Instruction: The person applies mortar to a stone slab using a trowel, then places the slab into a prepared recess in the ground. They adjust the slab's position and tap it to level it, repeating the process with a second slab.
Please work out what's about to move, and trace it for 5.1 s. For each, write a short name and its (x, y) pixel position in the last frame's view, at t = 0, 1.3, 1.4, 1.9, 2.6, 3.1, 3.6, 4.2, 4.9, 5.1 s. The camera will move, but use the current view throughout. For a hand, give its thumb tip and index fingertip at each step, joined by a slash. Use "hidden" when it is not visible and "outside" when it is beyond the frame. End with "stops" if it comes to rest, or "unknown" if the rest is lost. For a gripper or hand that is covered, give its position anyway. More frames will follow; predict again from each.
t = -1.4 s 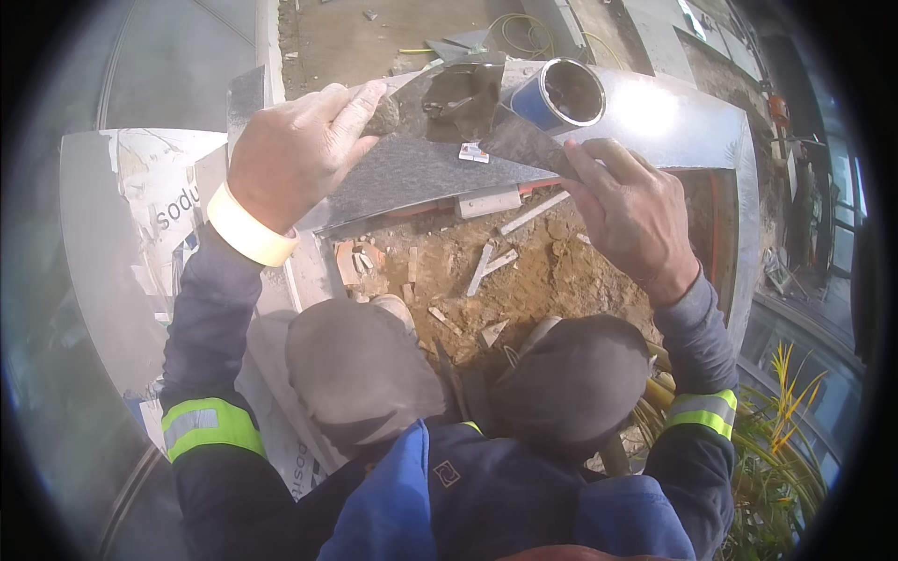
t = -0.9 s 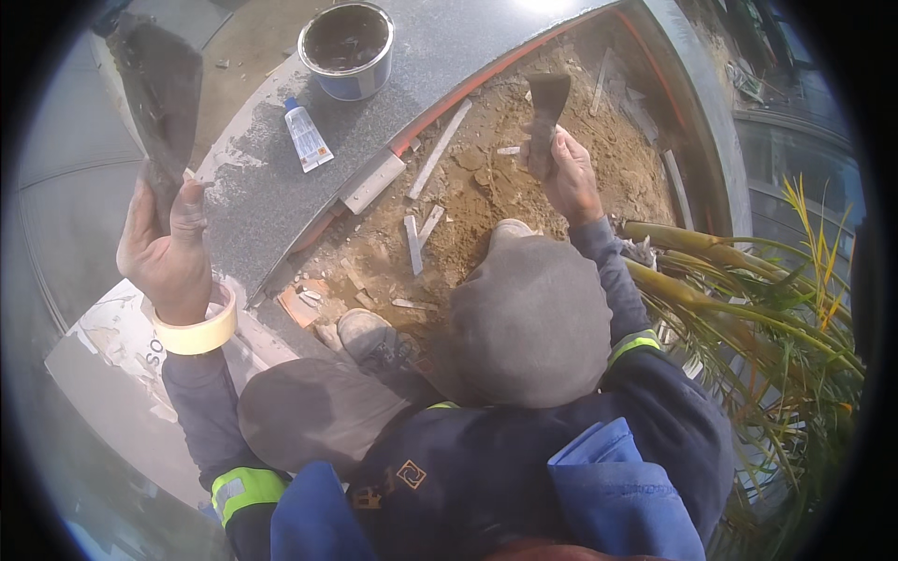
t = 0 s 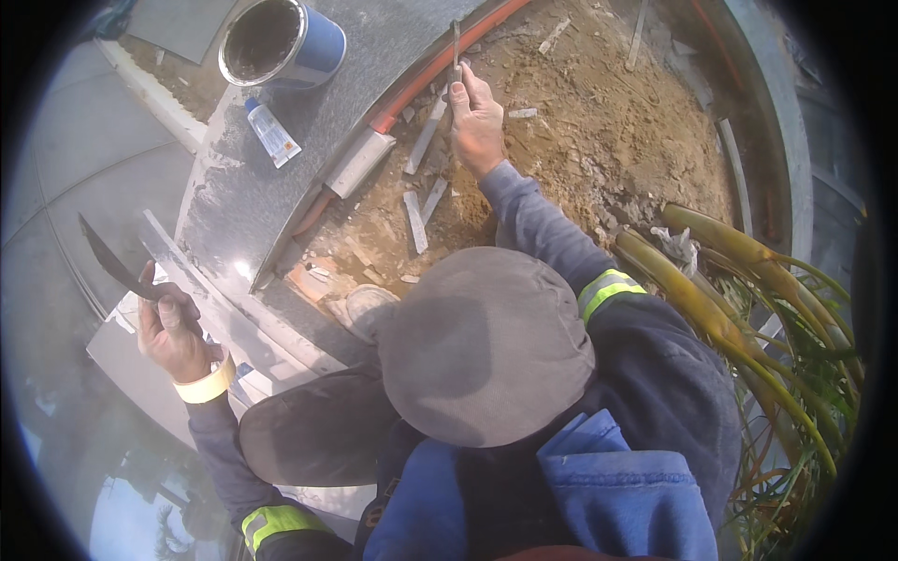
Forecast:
wide putty knife loaded with mortar: (123, 271) (148, 250) (146, 246) (151, 244) (160, 227) (161, 220) (161, 224) (190, 221) (198, 213) (225, 200)
narrow putty knife: (456, 59) (404, 119) (404, 126) (486, 42) (501, 49) (441, 83) (494, 76) outside (392, 132) (364, 128)
left hand: (160, 294)/(150, 265) (183, 287)/(172, 254) (182, 282)/(173, 251) (189, 281)/(177, 250) (194, 264)/(181, 235) (193, 260)/(181, 232) (196, 266)/(180, 238) (210, 276)/(189, 248) (214, 270)/(192, 245) (228, 262)/(200, 236)
right hand: (454, 85)/(461, 66) (398, 141)/(403, 121) (407, 152)/(410, 130) (490, 61)/(486, 49) (510, 69)/(496, 59) (453, 103)/(446, 92) (512, 83)/(488, 78) outside/(580, 9) (415, 131)/(426, 123) (411, 137)/(392, 98)

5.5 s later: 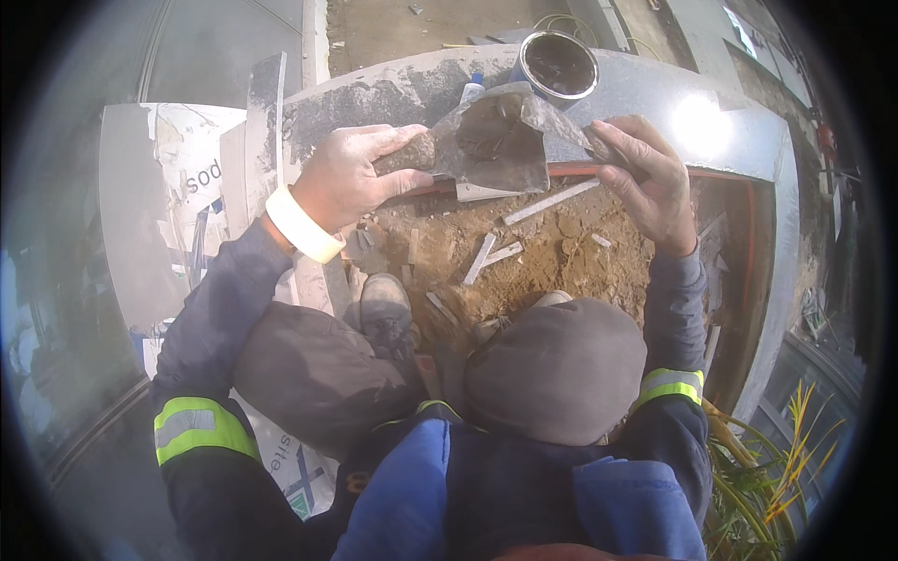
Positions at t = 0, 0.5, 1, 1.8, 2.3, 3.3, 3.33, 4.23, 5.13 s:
wide putty knife loaded with mortar: (474, 142) (467, 117) (522, 108) (433, 70) (399, 61) (423, 66) (419, 65) (419, 65) (407, 66)
narrow putty knife: (575, 135) (583, 139) (568, 76) (675, 176) (665, 180) (724, 196) (724, 192) (668, 176) (634, 182)
left hand: (415, 181)/(418, 127) (413, 173)/(398, 120) (478, 159)/(469, 134) (411, 117)/(403, 91) (384, 110)/(381, 92) (400, 113)/(392, 88) (396, 115)/(387, 89) (397, 115)/(389, 85) (385, 115)/(380, 85)
right hand: (596, 170)/(590, 118) (602, 177)/(601, 132) (541, 141)/(554, 91) (657, 196)/(667, 180) (653, 187)/(663, 182) (730, 211)/(725, 207) (730, 209)/(726, 205) (679, 192)/(675, 190) (637, 210)/(628, 198)

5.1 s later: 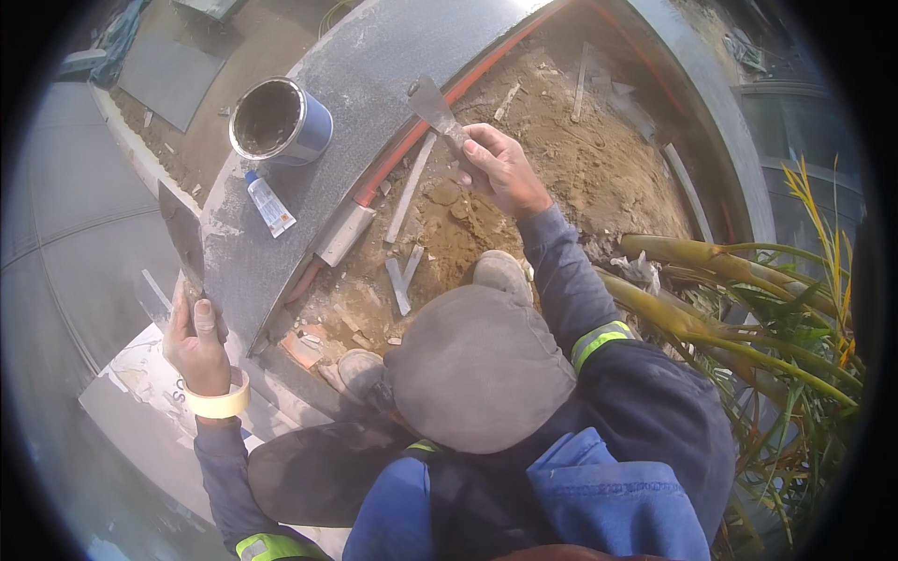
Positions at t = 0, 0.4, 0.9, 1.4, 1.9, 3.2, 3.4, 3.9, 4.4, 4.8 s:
wide putty knife loaded with mortar: (185, 244) (178, 254) (184, 244) (181, 249) (180, 228) (196, 243) (248, 250) (238, 271) (212, 261) (215, 263)
narrow putty knife: (442, 119) (523, 62) (502, 57) (524, 40) (476, 105) (413, 173) (369, 149) (301, 219) (395, 209) (406, 197)
left hand: (201, 296)/(187, 270) (196, 300)/(190, 279) (202, 291)/(202, 280) (198, 293)/(198, 283) (194, 279)/(195, 270) (208, 304)/(181, 282) (239, 308)/(211, 278) (233, 320)/(205, 291) (212, 324)/(181, 298) (215, 328)/(185, 302)
right hand: (465, 141)/(453, 136) (529, 79)/(523, 71) (502, 83)/(507, 70) (525, 64)/(527, 53) (486, 121)/(484, 101) (429, 201)/(415, 180) (400, 168)/(374, 135) (352, 210)/(315, 198) (411, 227)/(397, 215) (414, 214)/(400, 202)

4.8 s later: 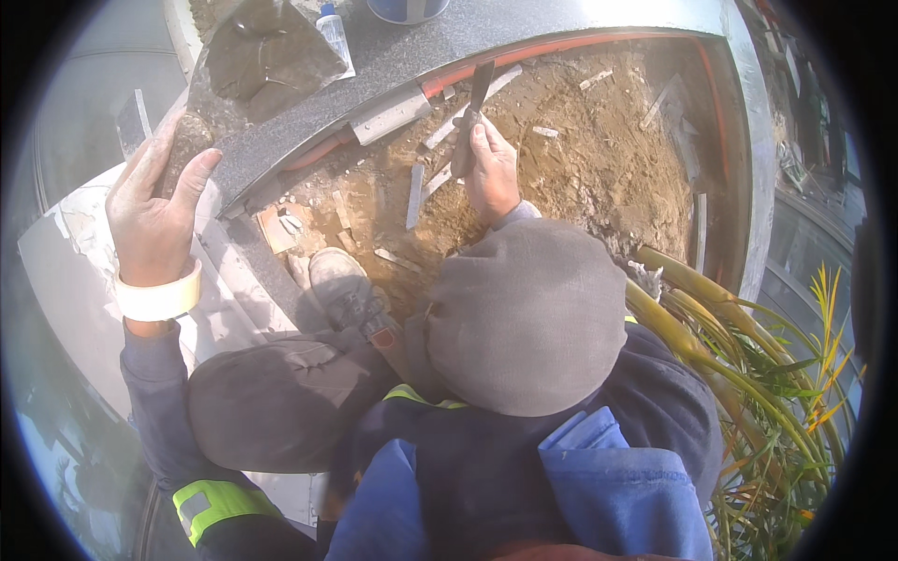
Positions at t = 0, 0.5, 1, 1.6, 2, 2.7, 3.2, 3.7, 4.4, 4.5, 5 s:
wide putty knife loaded with mortar: (250, 73) (249, 74) (244, 76) (238, 75) (277, 82) (244, 73) (256, 74) (269, 94) (166, 138) (143, 160) hidden
narrow putty knife: (474, 109) (459, 93) (441, 115) (401, 136) (477, 42) (514, 27) (589, 26) (393, 63) (391, 110) (395, 119) (336, 138)
left hand: (209, 155)/(184, 111) (204, 153)/(183, 112) (202, 156)/(180, 116) (205, 152)/(181, 114) (217, 148)/(198, 104) (200, 154)/(177, 117) (215, 150)/(193, 115) (233, 153)/(209, 122) (193, 172)/(176, 140) (176, 159)/(162, 121) (158, 144)/(142, 128)
right hand: (477, 128)/(462, 112) (450, 112)/(450, 96) (430, 134)/(431, 117) (398, 161)/(405, 140) (517, 47)/(495, 21) (548, 27)/(531, 19) (596, 36)/(577, 23) (415, 87)/(405, 42) (428, 118)/(419, 91) (437, 125)/(427, 103) (372, 128)/(350, 113)

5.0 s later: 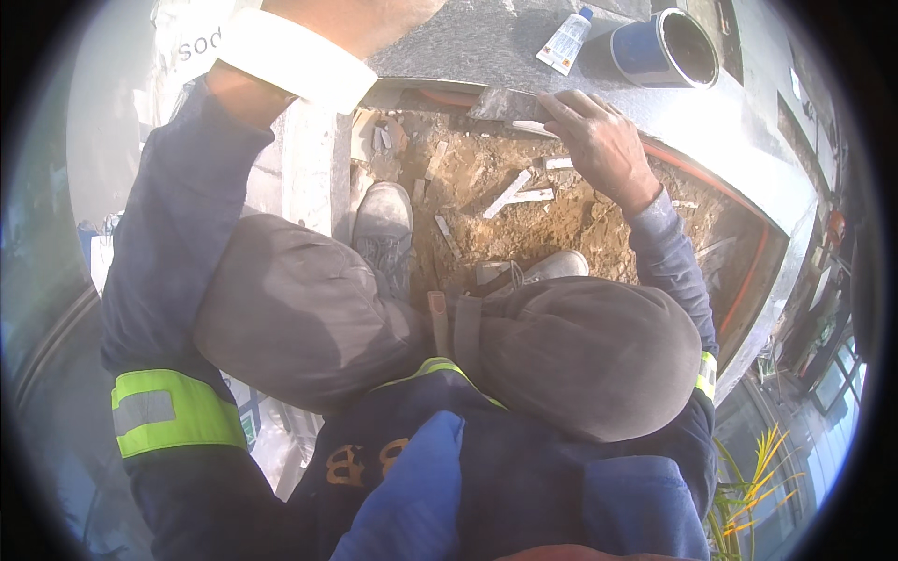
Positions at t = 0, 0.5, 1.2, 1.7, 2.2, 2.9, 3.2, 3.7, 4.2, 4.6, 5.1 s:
narrow putty knife: (516, 107) (488, 86) (568, 104) (522, 137) (504, 112) (531, 115) (550, 133) (574, 136) (596, 144) (599, 139) (609, 153)
left hand: outside outside outside outside outside (453, 10)/outside (457, 5)/outside (455, 3)/outside outside (470, 12)/outside (472, 7)/outside
right hand: (553, 126)/(545, 99) (522, 101)/(510, 77) (597, 127)/(589, 101) (542, 163)/(542, 143) (515, 134)/(517, 119) (543, 134)/(543, 122) (560, 151)/(557, 142) (582, 154)/(585, 140) (602, 163)/(605, 149) (605, 156)/(608, 145) (614, 173)/(615, 161)

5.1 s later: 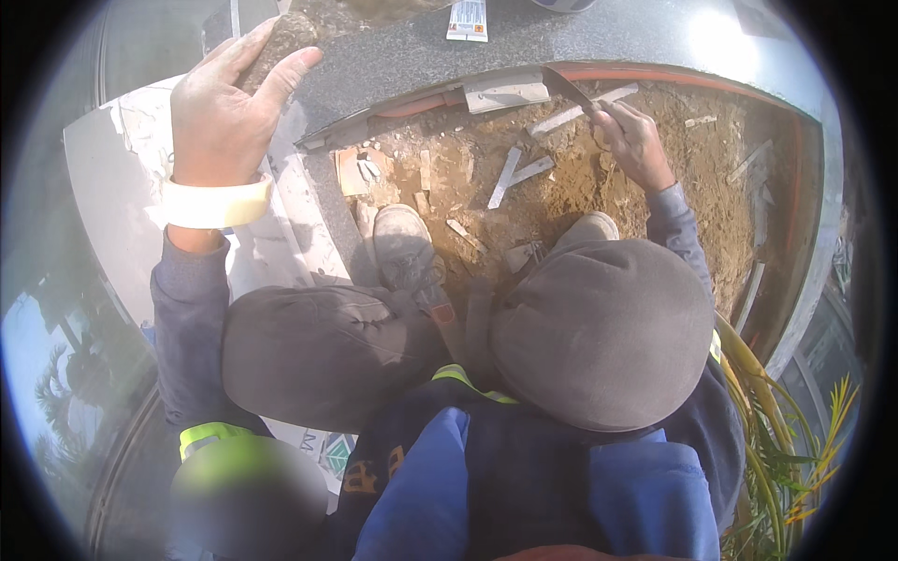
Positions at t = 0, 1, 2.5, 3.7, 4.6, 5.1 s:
wide putty knife loaded with mortar: (330, 14) hidden (312, 17) outside outside (456, 51)
narrow putty knife: (578, 95) (519, 61) (427, 116) (603, 92) (701, 113) (666, 36)
left hand: (308, 60)/(279, 25) (297, 52)/(282, 24) (294, 61)/(270, 34) (290, 60)/(255, 37) (280, 55)/(252, 32) (380, 105)/(360, 51)
right hand: (592, 116)/(590, 100) (566, 62)/(544, 44) (443, 137)/(443, 115) (612, 112)/(612, 97) (705, 137)/(701, 127) (716, 65)/(674, 88)

